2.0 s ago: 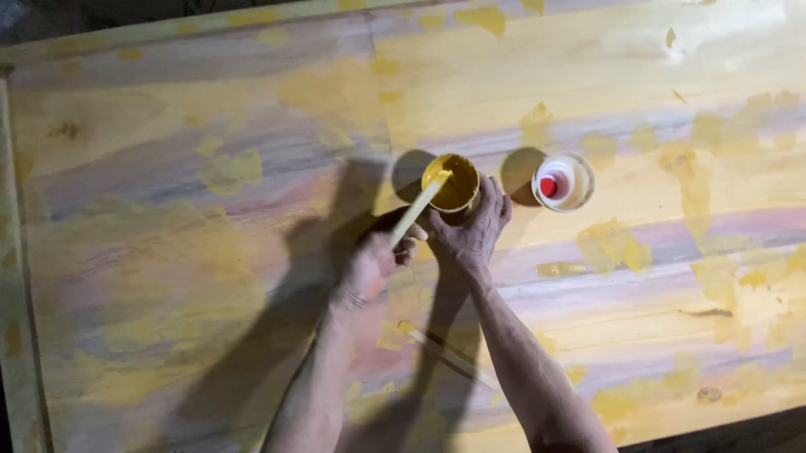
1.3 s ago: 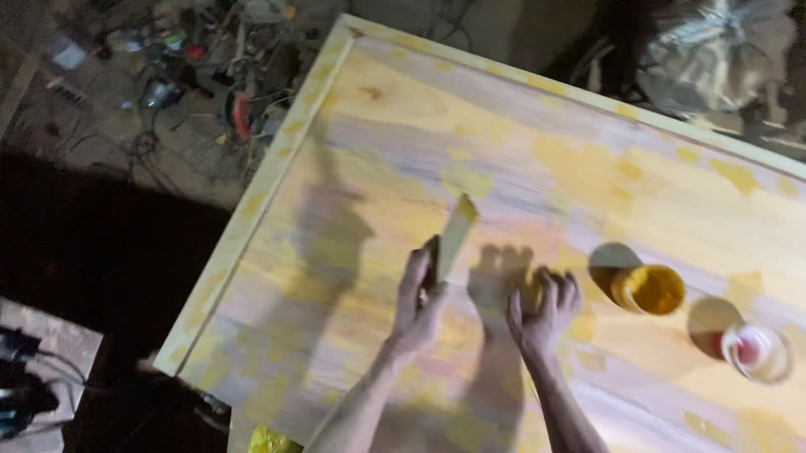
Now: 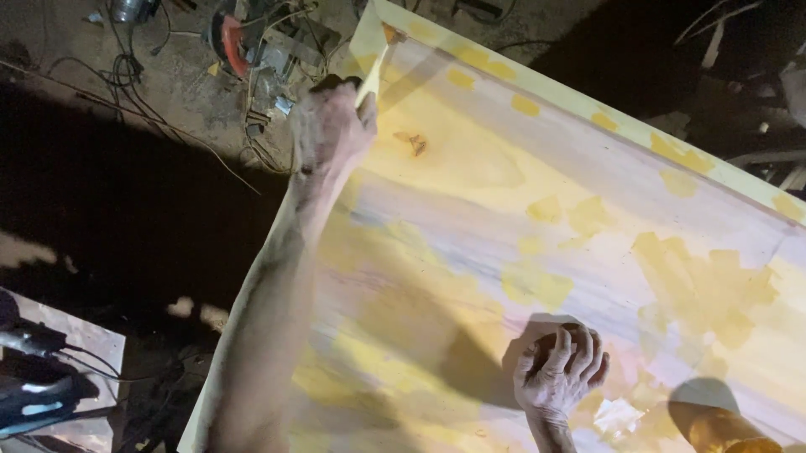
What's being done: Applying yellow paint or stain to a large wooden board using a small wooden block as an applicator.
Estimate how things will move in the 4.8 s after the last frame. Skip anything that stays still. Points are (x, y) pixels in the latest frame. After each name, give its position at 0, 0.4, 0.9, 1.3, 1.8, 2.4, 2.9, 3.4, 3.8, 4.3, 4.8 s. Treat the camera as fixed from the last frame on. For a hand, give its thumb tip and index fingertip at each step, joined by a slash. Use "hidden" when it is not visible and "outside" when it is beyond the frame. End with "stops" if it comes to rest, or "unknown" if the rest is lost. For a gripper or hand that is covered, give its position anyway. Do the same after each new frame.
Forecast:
pale flat applicator block with yellow tip: (371, 81) (373, 81) (372, 78) (383, 91) (372, 123) (360, 127) (375, 120) (375, 99) (383, 142) (393, 98) (444, 122)
left hand: (373, 96)/(354, 117) (363, 111)/(361, 133) (363, 124)/(356, 128) (384, 92)/(387, 80) (338, 146)/(372, 112) (323, 150)/(359, 117) (337, 144)/(370, 106) (349, 122)/(375, 88) (351, 159)/(386, 133) (357, 114)/(392, 89) (408, 152)/(447, 107)

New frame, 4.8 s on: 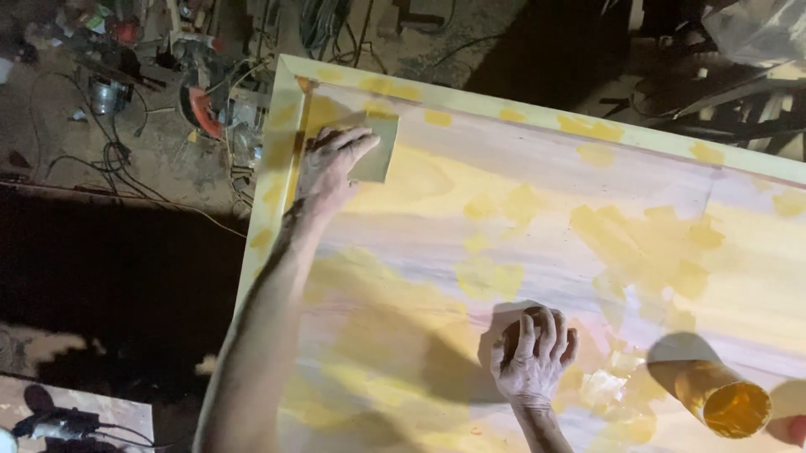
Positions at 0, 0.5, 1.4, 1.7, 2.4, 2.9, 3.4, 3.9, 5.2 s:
pale flat applicator block with yellow tip: (377, 147) (363, 240) (505, 299) (505, 286) (534, 241) (539, 230) (562, 248) (567, 241) (473, 341)
left hand: (353, 180)/(375, 134) (330, 273)/(316, 235) (507, 338)/(502, 290) (481, 301)/(504, 276) (503, 251)/(530, 230) (512, 241)/(534, 219) (534, 265)/(566, 239) (544, 251)/(567, 233) (469, 347)/(472, 337)

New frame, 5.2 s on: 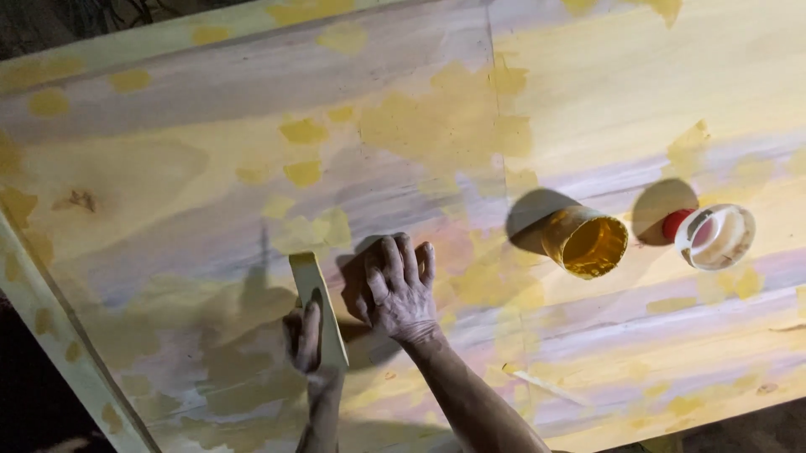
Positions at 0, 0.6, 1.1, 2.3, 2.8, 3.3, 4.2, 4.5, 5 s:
pale flat applicator block with yellow tip: (320, 310) (314, 301) (395, 351) (559, 291) (559, 288) (432, 200) (455, 151) (422, 185) (412, 145)
left hand: (320, 317)/(313, 308) (323, 309)/(312, 293) (415, 384)/(392, 357) (522, 317)/(541, 311) (533, 326)/(539, 314) (437, 227)/(419, 198) (462, 184)/(441, 138) (446, 214)/(393, 171) (435, 173)/(390, 138)
right hand: (359, 289)/(369, 256) (481, 325)/(485, 348) (541, 242)/(644, 214) (544, 264)/(632, 238) (561, 265)/(640, 241) (570, 258)/(616, 222) (563, 263)/(614, 217) stops

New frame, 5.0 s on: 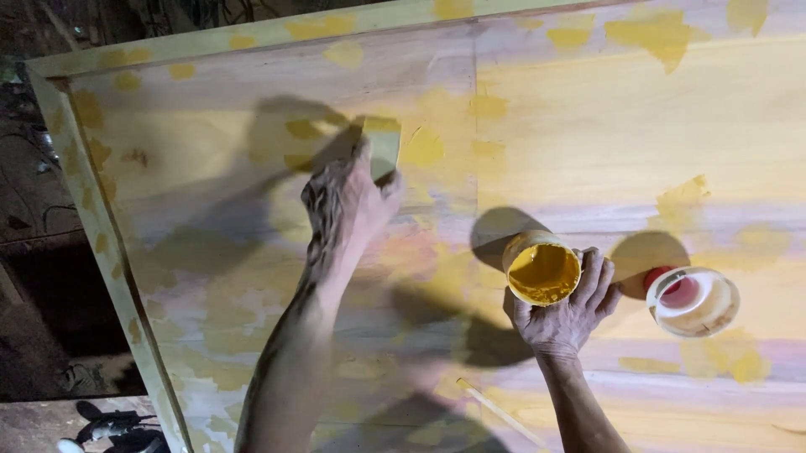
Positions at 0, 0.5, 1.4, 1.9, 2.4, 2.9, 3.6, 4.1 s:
pale flat applicator block with yellow tip: (380, 148) (416, 190) (460, 182) (463, 173) (471, 214) (427, 201) (404, 178) (450, 192)
left hand: (396, 176)/(365, 140) (426, 223)/(404, 183) (472, 212)/(447, 161) (482, 208)/(451, 164) (474, 240)/(467, 192) (449, 228)/(417, 193) (431, 202)/(393, 165) (468, 209)/(444, 174)

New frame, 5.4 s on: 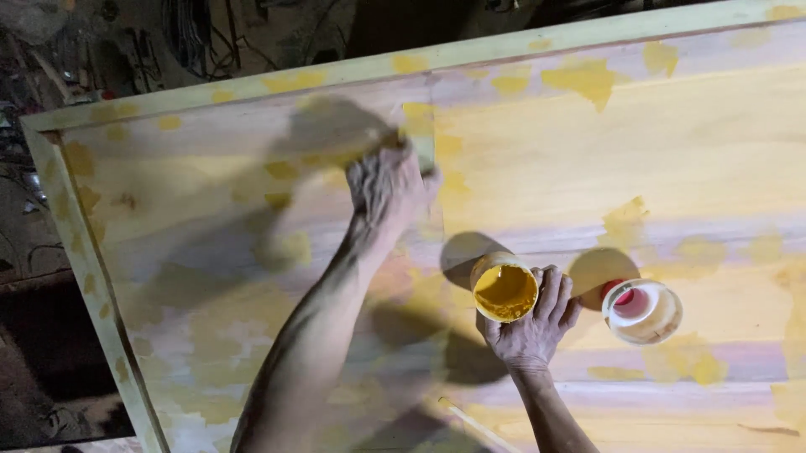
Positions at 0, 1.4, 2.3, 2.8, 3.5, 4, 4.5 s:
pale flat applicator block with yellow tip: (419, 136) (419, 162) (425, 128) (353, 233) (339, 156) (368, 249) (420, 322)
left hand: (419, 160)/(405, 154) (440, 184)/(418, 180) (437, 149)/(409, 112) (372, 245)/(339, 213) (355, 169)/(325, 152) (374, 275)/(356, 240) (426, 342)/(411, 313)
right hand: (488, 312)/(536, 273) (493, 304)/(538, 271) (484, 309)/(539, 275) (487, 311)/(545, 276) (485, 309)/(543, 270) (499, 304)/(545, 274) (505, 301)/(540, 271)

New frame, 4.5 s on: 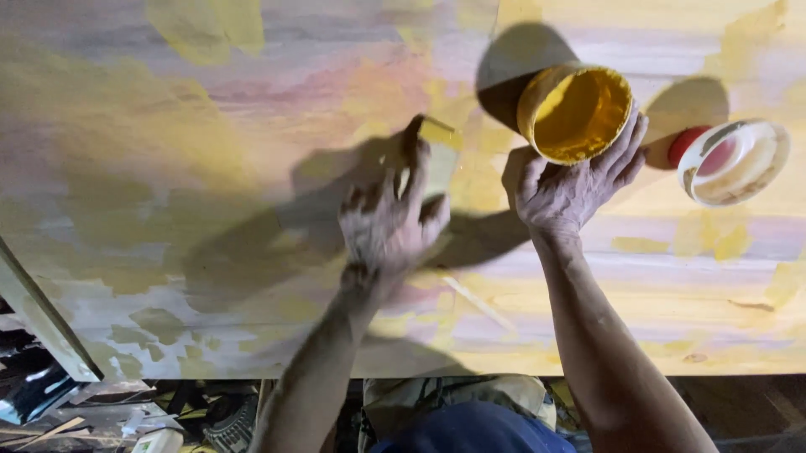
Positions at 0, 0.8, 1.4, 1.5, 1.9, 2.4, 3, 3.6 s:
pale flat applicator block with yellow tip: (432, 164) (433, 214) (373, 324) (337, 344) (335, 325) (325, 273) (315, 273) (323, 267)
left hand: (436, 193)/(422, 147) (435, 228)/(425, 190) (391, 341)/(361, 306) (353, 356)/(328, 332) (349, 336)/(312, 314) (335, 294)/(310, 267) (321, 295)/(304, 270) (306, 282)/(310, 258)
right hand: (537, 149)/(601, 104) (539, 143)/(608, 101) (544, 152)/(570, 145) (542, 154)/(566, 149) (556, 147)/(565, 143) (532, 155)/(568, 140) (537, 156)/(558, 144) (552, 137)/(569, 157)

